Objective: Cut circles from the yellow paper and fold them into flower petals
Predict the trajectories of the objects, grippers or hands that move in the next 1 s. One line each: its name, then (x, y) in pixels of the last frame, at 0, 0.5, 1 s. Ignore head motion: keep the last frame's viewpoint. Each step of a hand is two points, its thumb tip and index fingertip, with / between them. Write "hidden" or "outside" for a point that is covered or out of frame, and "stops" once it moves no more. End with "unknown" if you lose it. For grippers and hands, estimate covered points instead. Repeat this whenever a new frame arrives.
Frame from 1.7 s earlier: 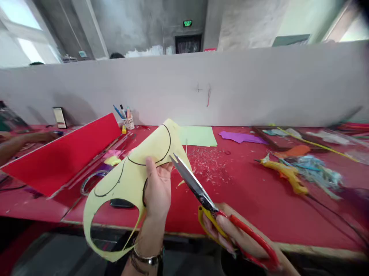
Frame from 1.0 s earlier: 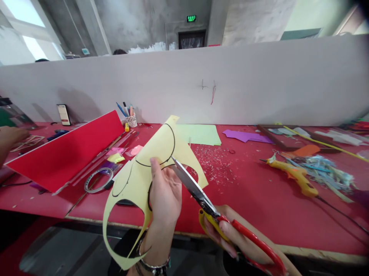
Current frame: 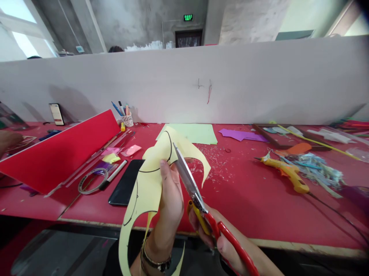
yellow paper with drawn circles: (153, 172) (149, 175) (156, 180)
left hand: (161, 156)/(188, 162) (158, 159)/(185, 165) (166, 163)/(194, 167)
right hand: (217, 245)/(193, 223) (214, 254)/(190, 216) (211, 245)/(190, 230)

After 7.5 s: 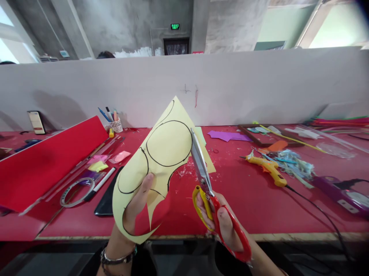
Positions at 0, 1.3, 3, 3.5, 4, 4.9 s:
scissors with red and yellow handles: (210, 194) (209, 196) (209, 197) (209, 197) (210, 196) (203, 197)
yellow paper with drawn circles: hidden (154, 164) hidden (149, 168) (152, 165) (161, 155)
right hand: (219, 206)/(205, 211) (214, 204)/(207, 213) (220, 212)/(212, 215) (218, 210)/(211, 217) (218, 210)/(216, 217) (204, 204)/(205, 216)

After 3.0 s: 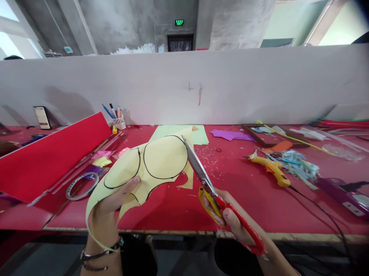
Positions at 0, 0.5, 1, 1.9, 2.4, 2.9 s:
scissors with red and yellow handles: (213, 194) (213, 194) (214, 193) (206, 194) stops
yellow paper with drawn circles: hidden (152, 164) (155, 161) (166, 152) (160, 153) (150, 156)
right hand: (224, 209)/(215, 212) (222, 206)/(214, 214) (222, 206)/(219, 214) (208, 201)/(208, 212) (207, 208)/(203, 214) (214, 213)/(201, 211)

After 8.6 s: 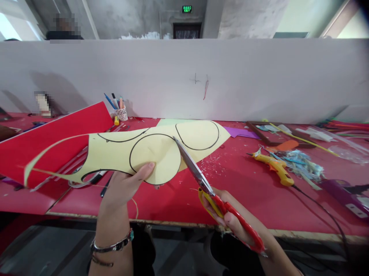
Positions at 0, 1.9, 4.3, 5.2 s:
scissors with red and yellow handles: (211, 194) (218, 182) (227, 183) (227, 182)
yellow paper with drawn circles: (147, 152) (170, 150) (223, 175) (184, 174)
left hand: (153, 163)/(153, 162) (170, 154)/(165, 154) (198, 184)/(196, 183) (191, 209)/(185, 196)
right hand: (228, 216)/(214, 213) (221, 186)/(223, 204) (238, 189)/(226, 209) (232, 187)/(223, 206)

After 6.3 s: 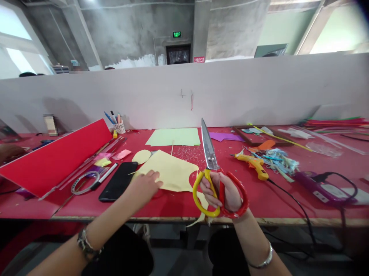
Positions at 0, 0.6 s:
yellow paper with drawn circles: (167, 170) (165, 150)
left hand: (154, 185)/(160, 187) (158, 155)/(153, 159)

